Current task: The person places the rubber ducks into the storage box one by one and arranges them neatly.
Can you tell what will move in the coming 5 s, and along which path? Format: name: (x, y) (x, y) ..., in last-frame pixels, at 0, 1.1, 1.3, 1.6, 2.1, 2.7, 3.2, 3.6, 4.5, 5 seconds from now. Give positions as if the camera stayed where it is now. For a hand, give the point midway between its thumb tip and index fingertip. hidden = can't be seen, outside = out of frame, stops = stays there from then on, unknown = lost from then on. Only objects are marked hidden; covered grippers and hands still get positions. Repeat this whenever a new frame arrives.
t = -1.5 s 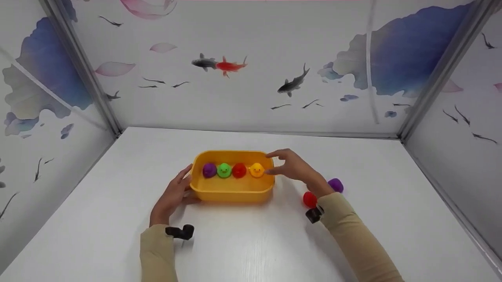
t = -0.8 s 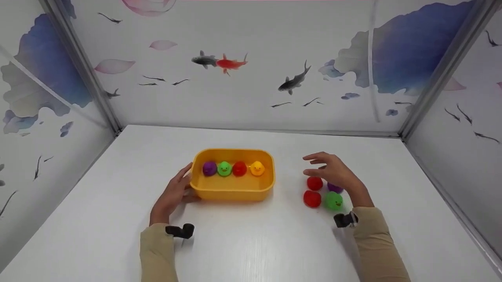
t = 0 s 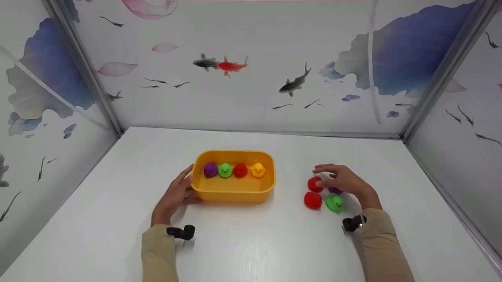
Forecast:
red rubber duck: (315, 184) (314, 184) (314, 184) (313, 177) (309, 160) (296, 146) (279, 143) (257, 154) (222, 166) (212, 174)
right hand: (318, 178) (316, 182) (316, 182) (314, 176) (312, 158) (299, 145) (281, 142) (259, 153) (224, 165) (214, 173)

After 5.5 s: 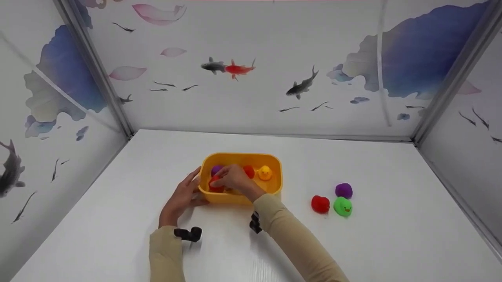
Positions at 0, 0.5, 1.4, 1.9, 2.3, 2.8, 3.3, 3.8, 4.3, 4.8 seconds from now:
red rubber duck: (320, 204) (320, 204) (320, 204) (320, 204) (320, 204) (320, 204) (320, 204) (320, 204) (321, 204) (320, 188)
right hand: (217, 182) (214, 185) (254, 182) (288, 173) (313, 172) (325, 180) (326, 185) (323, 197) (324, 202) (323, 187)

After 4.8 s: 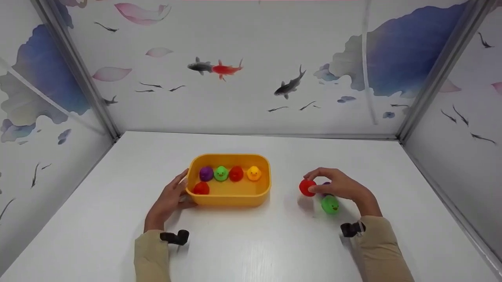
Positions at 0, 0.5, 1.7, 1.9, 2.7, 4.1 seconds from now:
red rubber duck: (307, 187) (292, 181) (240, 164) (236, 163) (220, 176) (216, 188)
right hand: (311, 186) (296, 179) (242, 163) (236, 162) (219, 175) (217, 187)

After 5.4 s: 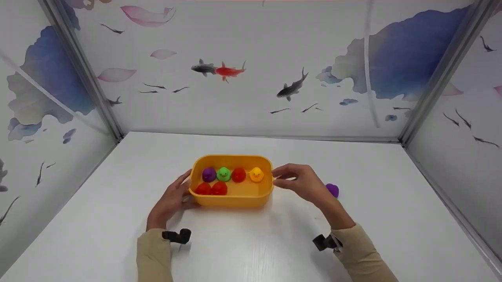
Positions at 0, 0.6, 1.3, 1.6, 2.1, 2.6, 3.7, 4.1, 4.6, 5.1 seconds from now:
purple rubber duck: (332, 190) (332, 190) (332, 190) (332, 190) (330, 190) (330, 190) (315, 178) (301, 178) (280, 174) (258, 171)
right hand: (276, 179) (323, 179) (333, 180) (330, 185) (330, 188) (329, 189) (316, 176) (302, 176) (282, 171) (260, 171)

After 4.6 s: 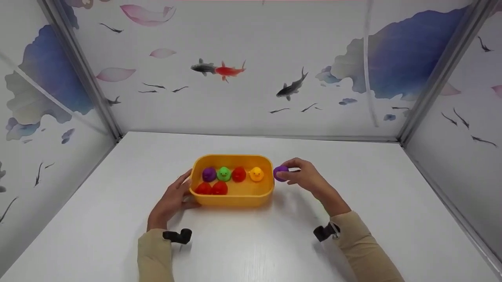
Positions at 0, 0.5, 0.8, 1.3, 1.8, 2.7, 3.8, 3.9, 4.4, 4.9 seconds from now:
purple rubber duck: (281, 173) (259, 171) (249, 174) (239, 181) (239, 186) stops
right hand: (282, 171) (261, 171) (251, 173) (240, 179) (239, 185) (259, 179) (331, 189) (334, 193) (339, 198) (336, 202)

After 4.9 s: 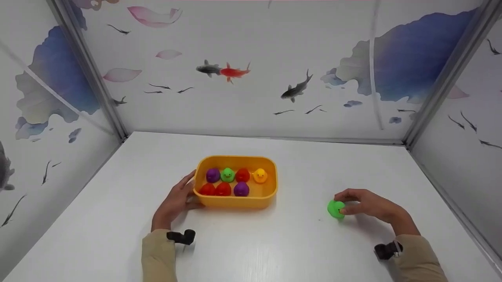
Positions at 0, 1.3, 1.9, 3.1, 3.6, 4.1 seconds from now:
green rubber duck: (336, 208) (328, 202) (313, 190) (264, 175) (260, 183) (259, 187)
right hand: (340, 205) (331, 200) (315, 190) (268, 174) (264, 180) (263, 182)

